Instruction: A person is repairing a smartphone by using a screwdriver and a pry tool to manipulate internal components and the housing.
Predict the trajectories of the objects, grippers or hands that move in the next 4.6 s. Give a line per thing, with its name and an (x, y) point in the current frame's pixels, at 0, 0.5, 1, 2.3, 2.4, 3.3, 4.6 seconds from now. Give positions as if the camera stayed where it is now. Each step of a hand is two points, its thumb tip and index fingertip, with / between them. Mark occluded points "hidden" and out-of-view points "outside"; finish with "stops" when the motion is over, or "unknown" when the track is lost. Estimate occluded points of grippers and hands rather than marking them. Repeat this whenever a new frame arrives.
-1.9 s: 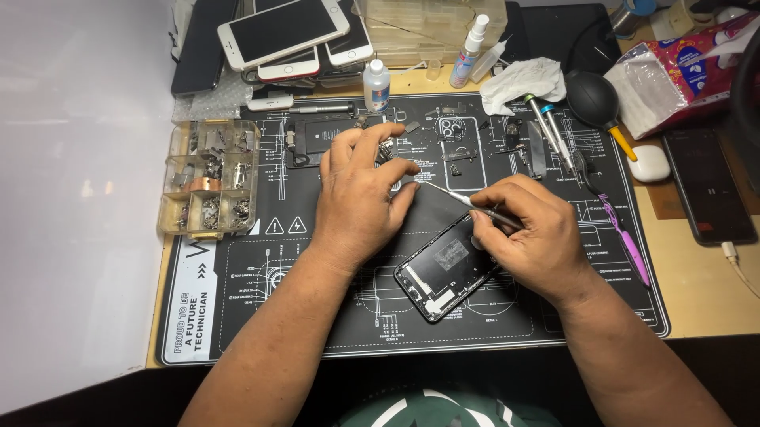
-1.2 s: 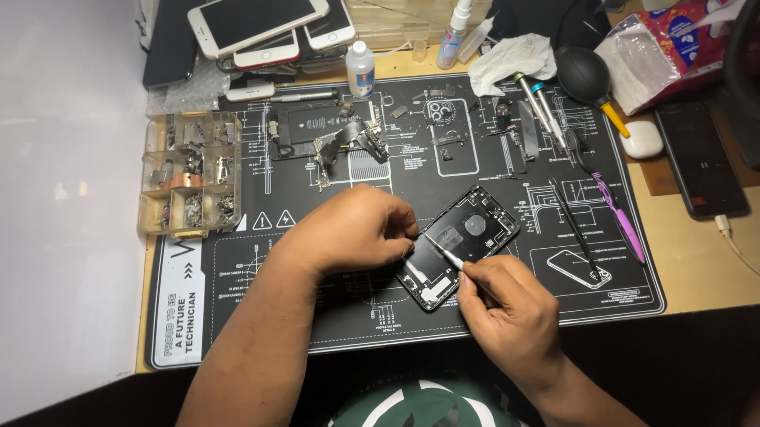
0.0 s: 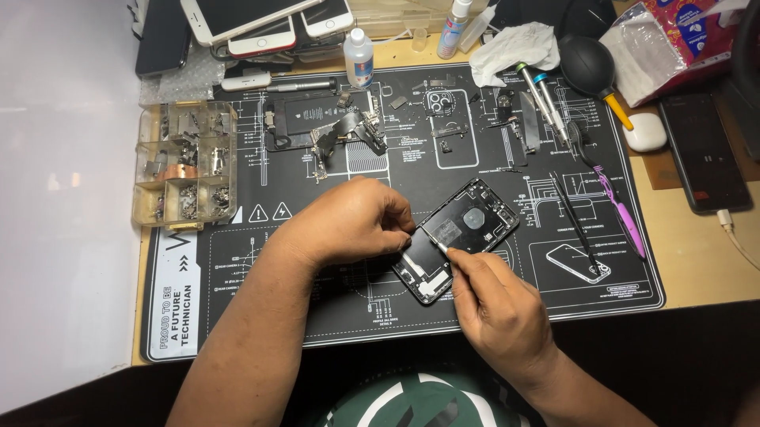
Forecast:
right hand: (458, 270)/(450, 252) (451, 263)/(459, 261) (450, 262)/(454, 264) (453, 258)/(455, 268) (442, 265)/(452, 246) (441, 262)/(452, 244) (446, 262)/(445, 250)

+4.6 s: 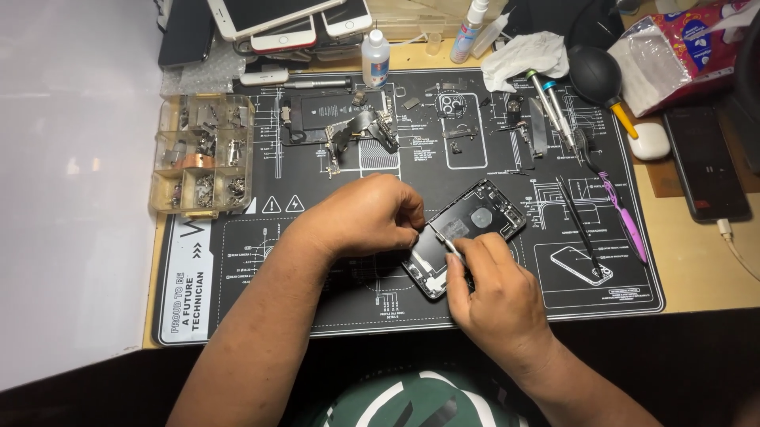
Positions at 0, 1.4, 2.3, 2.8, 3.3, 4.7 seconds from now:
silver precision screwdriver with red cap: (460, 256) (532, 230) (533, 232) (530, 231) (514, 155) (473, 143)
left hand: (403, 235)/(414, 237) (404, 135)/(404, 125) (434, 125)/(428, 135) (429, 114)/(424, 110) (391, 96)/(397, 121) (428, 146)/(432, 130)
right hand: (454, 257)/(453, 246) (521, 219)/(522, 211) (523, 221)/(520, 212) (517, 218)/(515, 210) (509, 162)/(507, 139) (458, 140)/(449, 137)

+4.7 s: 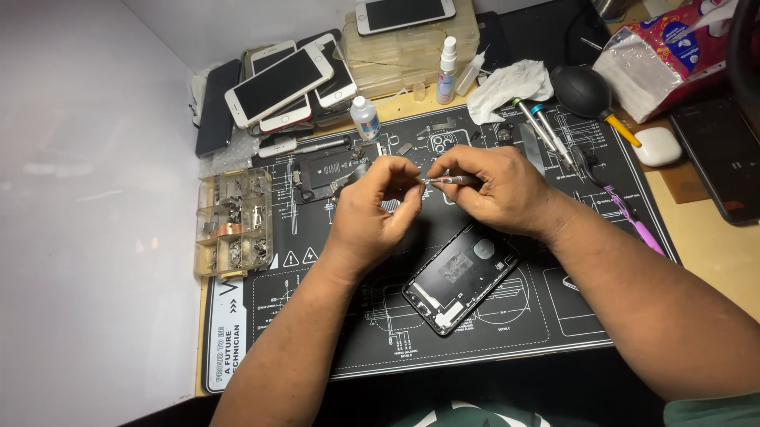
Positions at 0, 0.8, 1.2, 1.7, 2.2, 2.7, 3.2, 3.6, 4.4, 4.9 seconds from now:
silver precision screwdriver with red cap: (458, 180) (456, 182) (464, 231) (453, 234) (451, 236) (451, 239) (479, 189) (474, 184) (468, 208) (456, 218)
left hand: (416, 189)/(416, 175) (413, 187)/(418, 173) (404, 240)/(409, 235) (414, 249)/(415, 246) (418, 252)/(418, 249) (443, 252)/(431, 246) (445, 248)/(435, 246) (446, 249)/(436, 242) (447, 251)/(431, 249) (447, 250)/(431, 249)
right hand: (444, 179)/(435, 178) (443, 185)/(439, 183) (466, 247)/(467, 243) (461, 245)/(462, 242) (461, 244)/(464, 243) (459, 249)/(452, 247) (477, 201)/(475, 196) (468, 195)/(475, 193) (470, 229)/(482, 219) (459, 237)/(467, 226)

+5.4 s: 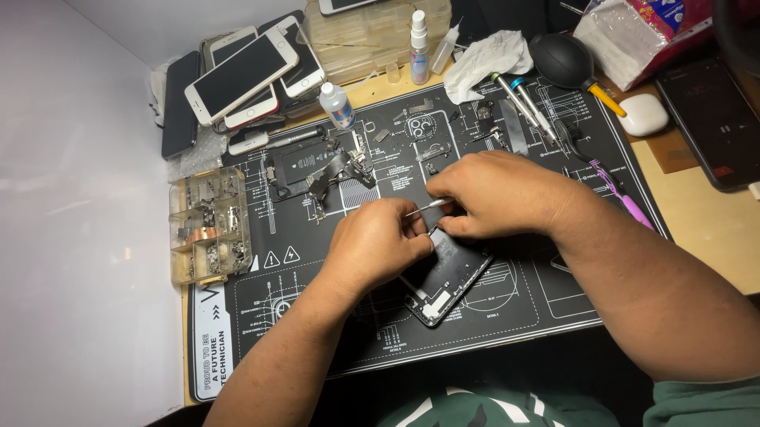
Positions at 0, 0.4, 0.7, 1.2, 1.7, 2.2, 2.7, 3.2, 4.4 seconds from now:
silver precision screwdriver with red cap: (439, 203) (456, 174) (446, 154) (437, 163) (430, 162) (428, 165) (435, 145) (442, 129) (441, 132)
left hand: (428, 242)/(416, 243) (425, 243)/(415, 244) (427, 242)/(417, 243) (425, 244)/(415, 243) (347, 185)/(358, 180) (356, 181)/(365, 175) (386, 197)/(385, 167) (383, 179)/(384, 170) (379, 178)/(384, 172)
right hand: (447, 223)/(452, 210) (458, 195)/(460, 186) (460, 156)/(439, 162) (442, 162)/(425, 154) (420, 176)/(409, 172) (421, 178)/(412, 176) (422, 154)/(408, 150) (428, 139)/(417, 137) (426, 144)/(414, 140)

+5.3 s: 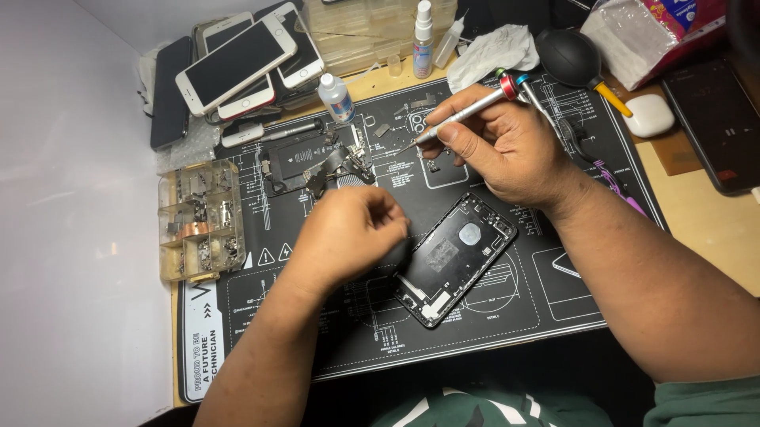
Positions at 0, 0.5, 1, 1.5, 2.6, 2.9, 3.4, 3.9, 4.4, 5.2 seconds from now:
silver precision screwdriver with red cap: (461, 115) (462, 117) (459, 122) (461, 120) (527, 186) (506, 273) (489, 266) (486, 266) (483, 262) (481, 259)
left hand: (402, 225)/(397, 226) (426, 241)/(416, 232) (426, 244)/(414, 236) (421, 243)/(413, 231) (424, 233)/(411, 239) (423, 233)/(411, 239) (423, 231)/(415, 238) (424, 232)/(414, 239) (425, 232)/(410, 240) (421, 235)/(403, 243)
right hand: (442, 129)/(429, 124) (441, 129)/(428, 124) (440, 132)/(424, 127) (441, 132)/(425, 127) (528, 206)/(505, 183) (500, 284)/(498, 261) (490, 280)/(486, 258) (488, 277)/(482, 257) (487, 274)/(481, 254) (477, 267)/(485, 260)

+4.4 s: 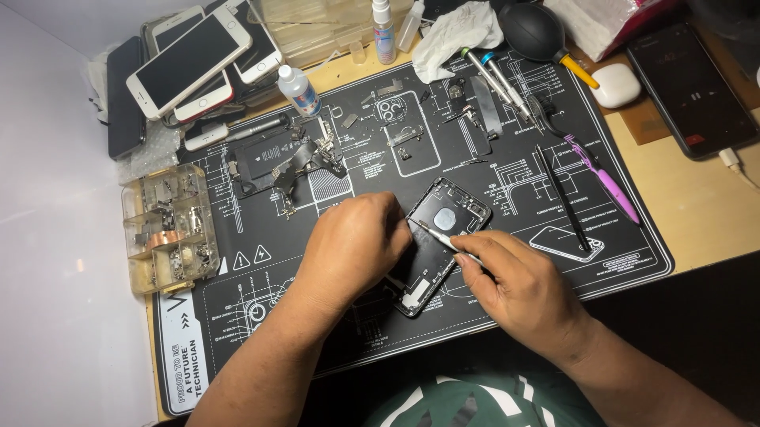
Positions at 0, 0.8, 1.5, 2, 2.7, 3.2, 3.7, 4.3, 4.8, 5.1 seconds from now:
right hand: (460, 260)/(453, 240) (450, 253)/(459, 246) (448, 255)/(450, 247) (451, 253)/(455, 245) (450, 248)/(452, 241) (448, 251)/(455, 257) (447, 246)/(454, 248) (444, 249)/(446, 249) (446, 247)/(447, 240) (437, 246)/(443, 231)

